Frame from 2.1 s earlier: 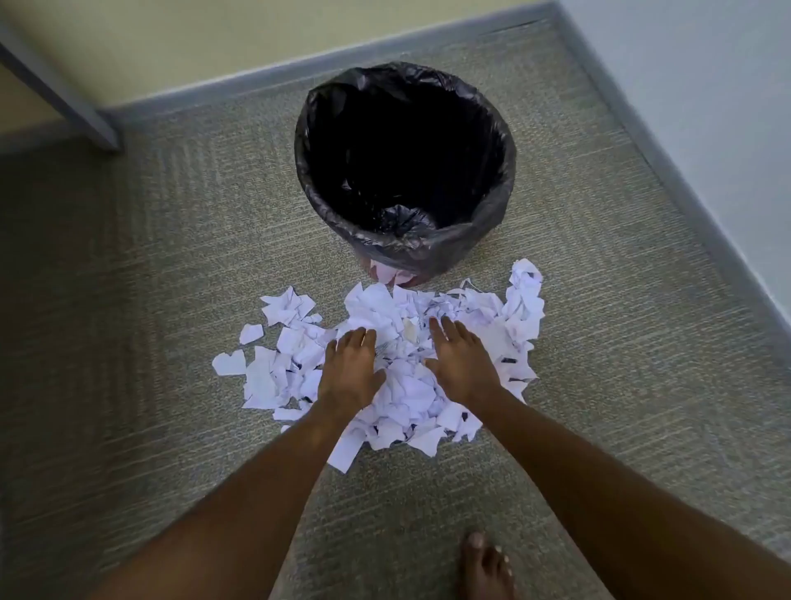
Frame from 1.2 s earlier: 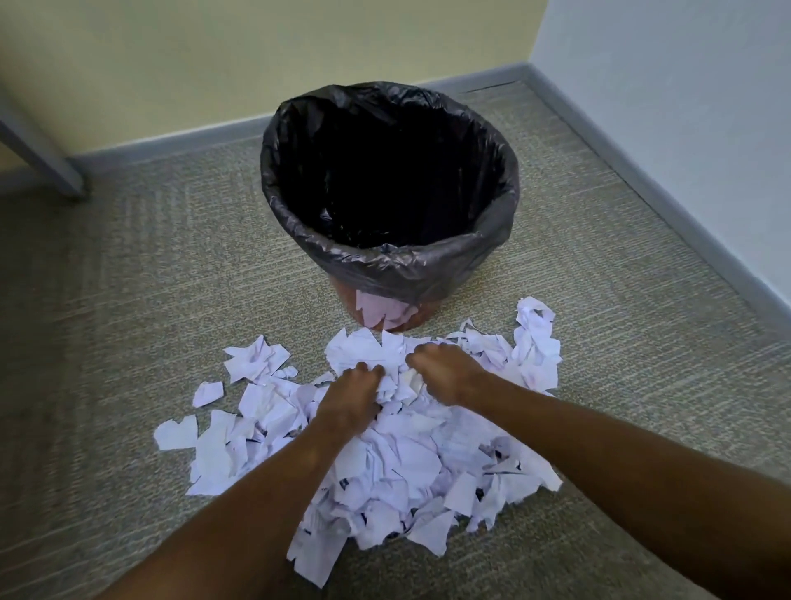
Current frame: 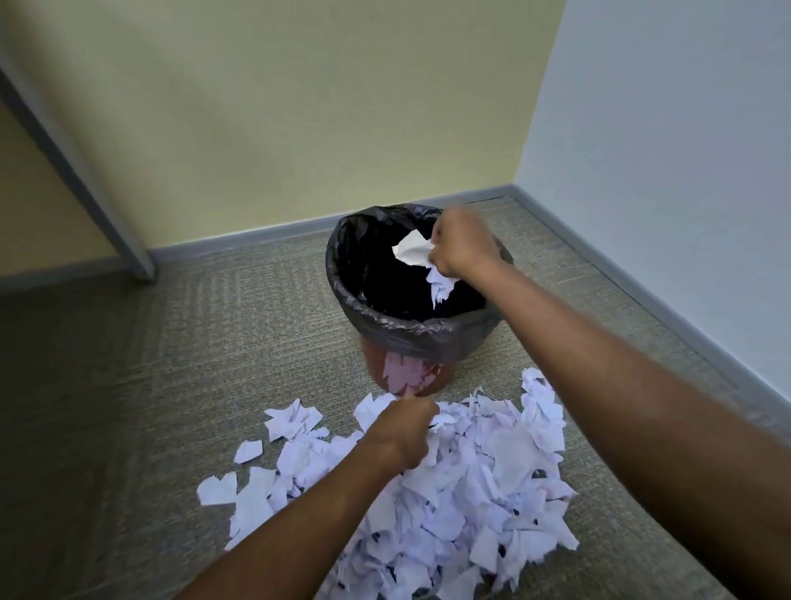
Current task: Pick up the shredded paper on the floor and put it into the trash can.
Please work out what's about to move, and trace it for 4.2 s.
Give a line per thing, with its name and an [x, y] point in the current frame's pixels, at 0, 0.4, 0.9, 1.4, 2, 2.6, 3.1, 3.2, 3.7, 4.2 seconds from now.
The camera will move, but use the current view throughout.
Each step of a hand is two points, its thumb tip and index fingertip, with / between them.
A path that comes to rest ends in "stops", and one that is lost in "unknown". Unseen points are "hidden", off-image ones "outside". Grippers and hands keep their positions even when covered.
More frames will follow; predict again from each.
handful of white paper scraps: [433, 424] [438, 411] [397, 257] [397, 266] hidden hidden hidden hidden hidden hidden
handful of white paper scraps: hidden hidden hidden hidden hidden [436, 460] [441, 462] [440, 467] [417, 433] [405, 314]
handful of white paper scraps: hidden hidden hidden hidden hidden hidden [407, 489] [409, 494] [413, 480] [424, 472]
left hand: [416, 430]/[424, 429] [419, 402]/[426, 394] [398, 260]/[384, 244] [409, 254]/[384, 244] [412, 267]/[394, 299] [413, 417]/[405, 420] [393, 543]/[409, 467] [393, 541]/[412, 473] [395, 485]/[406, 470] [402, 481]/[413, 468]
right hand: [440, 254]/[442, 254] [453, 233]/[455, 248] [488, 330]/[504, 345] [492, 427]/[494, 427] [484, 495]/[466, 421] [477, 496]/[437, 457] [482, 493]/[438, 464] [482, 496]/[450, 476] [446, 442]/[433, 432] [418, 321]/[438, 307]

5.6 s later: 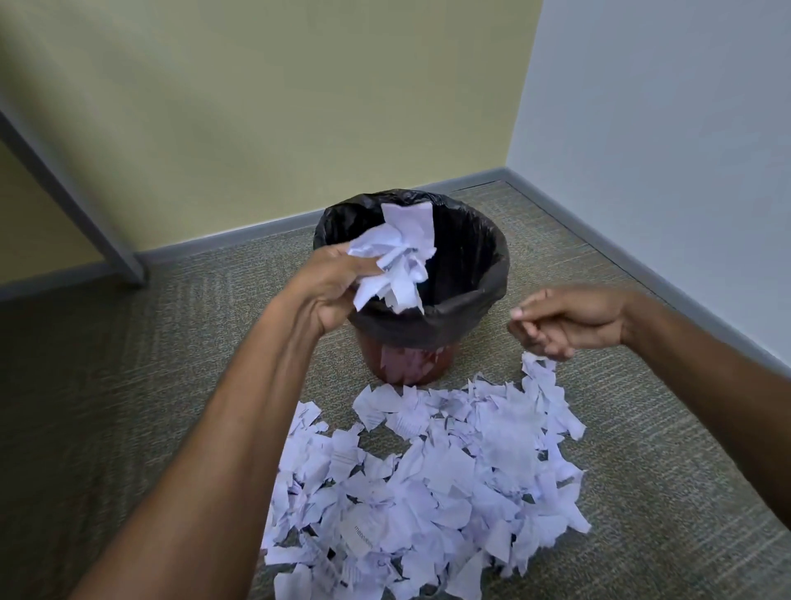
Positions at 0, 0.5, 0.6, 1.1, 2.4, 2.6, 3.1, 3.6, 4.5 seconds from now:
handful of white paper scraps: [395, 256] [407, 277] hidden hidden hidden hidden hidden hidden hidden
handful of white paper scraps: hidden hidden hidden [489, 411] [495, 419] [505, 369] [443, 226] hidden hidden
handful of white paper scraps: hidden hidden hidden hidden [447, 472] [439, 438] [378, 240] hidden hidden
left hand: [386, 272]/[393, 253] [386, 218]/[367, 238] [375, 216]/[366, 241] [404, 336]/[403, 365] [442, 474]/[414, 442] [441, 440]/[418, 427] [379, 236]/[378, 231] [381, 250]/[380, 257] [357, 454]/[337, 417]
right hand: [506, 329]/[526, 344] [478, 381]/[479, 391] [478, 380]/[479, 388] [482, 425]/[493, 375] [481, 392]/[481, 390] [480, 331]/[474, 329] [448, 215]/[448, 216] [471, 252]/[460, 246] [453, 417]/[481, 398]

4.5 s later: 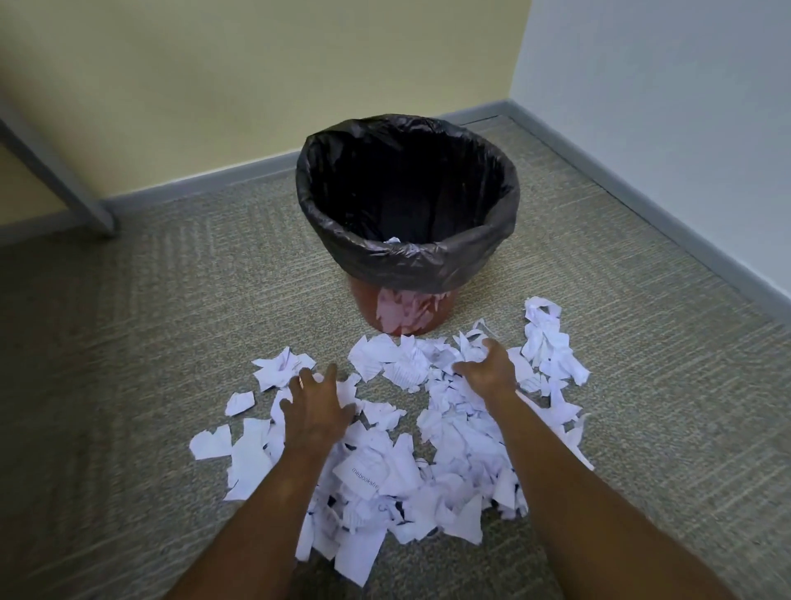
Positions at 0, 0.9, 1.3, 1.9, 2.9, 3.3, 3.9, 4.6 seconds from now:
handful of white paper scraps: [339, 396] [385, 390] [410, 350] [389, 188] hidden hidden hidden hidden
handful of white paper scraps: [467, 377] [449, 383] [481, 380] [477, 186] hidden hidden hidden hidden
handful of white paper scraps: hidden hidden hidden hidden hidden [369, 358] [383, 361] [395, 400]
handful of white paper scraps: hidden hidden hidden hidden hidden [474, 363] [421, 355] [427, 388]
left hand: [354, 405]/[332, 368] [378, 400]/[376, 400] [405, 358]/[401, 351] [391, 182]/[386, 174] [369, 295]/[362, 316] [372, 359]/[357, 343] [410, 400]/[399, 356] [387, 407]/[391, 410]
right hand: [453, 365]/[482, 345] [452, 382]/[450, 369] [464, 361]/[458, 347] [471, 163]/[473, 148] [572, 217]/[553, 212] [472, 346]/[488, 358] [409, 363]/[429, 334] [426, 391]/[436, 369]

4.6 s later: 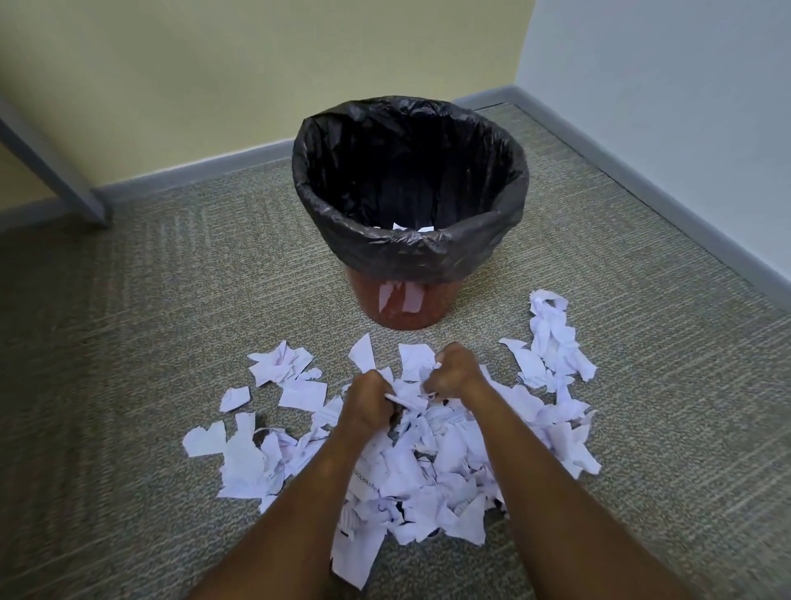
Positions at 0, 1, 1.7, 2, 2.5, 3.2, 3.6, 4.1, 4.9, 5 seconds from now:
handful of white paper scraps: [395, 396] [367, 142] hidden hidden hidden hidden hidden hidden hidden hidden
handful of white paper scraps: [429, 384] [446, 175] hidden hidden hidden hidden hidden hidden hidden hidden
large bunch of white paper scraps: hidden hidden [448, 444] [465, 437] [462, 433] [481, 389] [475, 360] [468, 264] [414, 202] [410, 223]
left hand: [387, 403]/[392, 406] [373, 168]/[377, 166] [287, 300]/[286, 314] [438, 421]/[395, 374] [431, 494]/[436, 428] [468, 405]/[467, 385] [455, 382]/[456, 359] [428, 272]/[426, 246] [366, 100]/[364, 128] [353, 97]/[349, 122]
right hand: [428, 388]/[438, 364] [439, 131]/[447, 132] [563, 231]/[562, 235] [504, 389]/[539, 393] [484, 431]/[502, 409] [523, 382]/[536, 376] [535, 346]/[533, 341] [558, 259]/[551, 266] [472, 110]/[467, 131] [478, 117]/[462, 128]

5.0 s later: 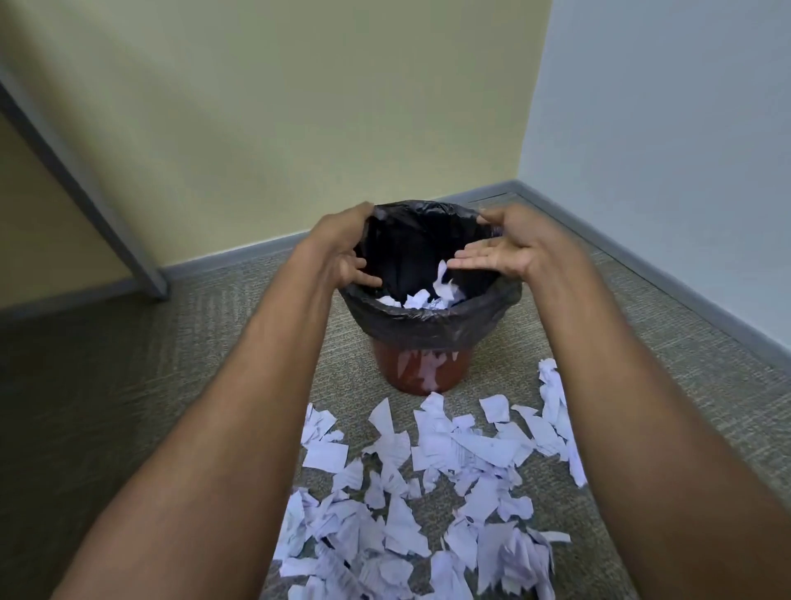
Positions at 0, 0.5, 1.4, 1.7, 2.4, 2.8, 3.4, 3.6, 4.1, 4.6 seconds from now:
handful of white paper scraps: hidden hidden [440, 441] [450, 462] [443, 470] [419, 441] [395, 328] [389, 262] [409, 277] hidden
handful of white paper scraps: hidden hidden [495, 435] [475, 458] [473, 460] [491, 427] [484, 285] [474, 250] [444, 283] hidden
left hand: [380, 213]/[376, 228] [309, 363]/[295, 380] [472, 460]/[437, 416] [461, 484]/[458, 446] [436, 464]/[443, 468] [421, 442]/[423, 442] [388, 340]/[390, 336] [379, 263]/[382, 264] [403, 205]/[390, 234] [337, 364]/[332, 365]
right hand: [475, 223]/[464, 229] [572, 341]/[572, 346] [476, 425]/[507, 398] [464, 466]/[476, 433] [467, 469]/[483, 452] [488, 434]/[512, 406] [478, 293]/[471, 289] [466, 250]/[468, 249] [470, 227]/[472, 239] [576, 331]/[584, 337]

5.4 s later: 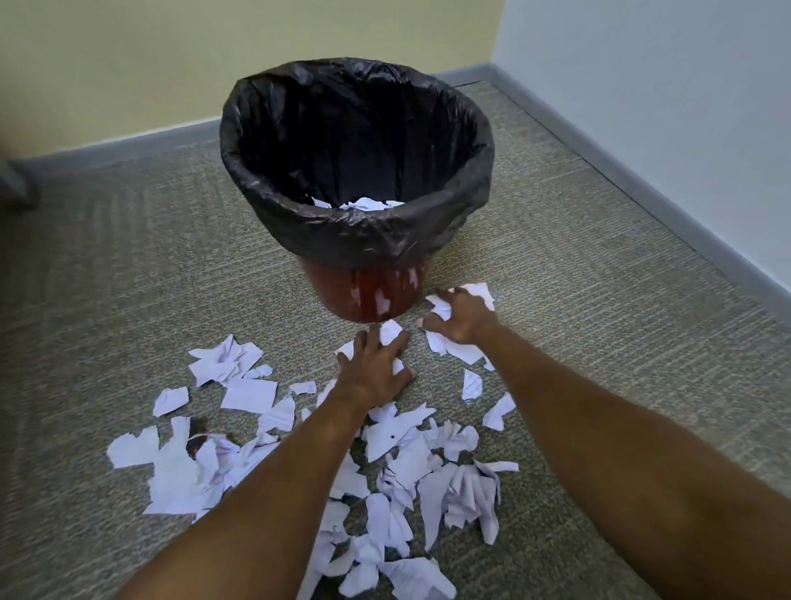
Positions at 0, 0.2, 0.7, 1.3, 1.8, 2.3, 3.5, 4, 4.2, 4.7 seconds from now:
handful of white paper scraps: [457, 325] [452, 339] [484, 389] [484, 423] [401, 270] [368, 154] hidden hidden hidden hidden
handful of white paper scraps: [376, 353] [386, 354] [403, 411] [407, 448] [395, 450] [410, 419] hidden hidden hidden hidden
few small white paper scraps: hidden hidden hidden hidden hidden [494, 411] [494, 411] [483, 402] [462, 407] [460, 408]
left hand: [413, 371]/[405, 331] [415, 379]/[409, 345] [426, 444]/[403, 406] [393, 454]/[407, 437] [393, 450]/[387, 464] [412, 434]/[406, 427] [344, 147]/[308, 113] [368, 280]/[352, 326] [378, 347]/[361, 375] [346, 409]/[336, 378]
right hand: [420, 324]/[438, 293] [427, 351]/[431, 321] [471, 397]/[466, 380] [479, 400]/[473, 393] [432, 261]/[409, 235] [379, 124]/[390, 124] [538, 392]/[558, 393] [463, 407]/[481, 390] [447, 395]/[446, 403] [478, 342]/[490, 314]

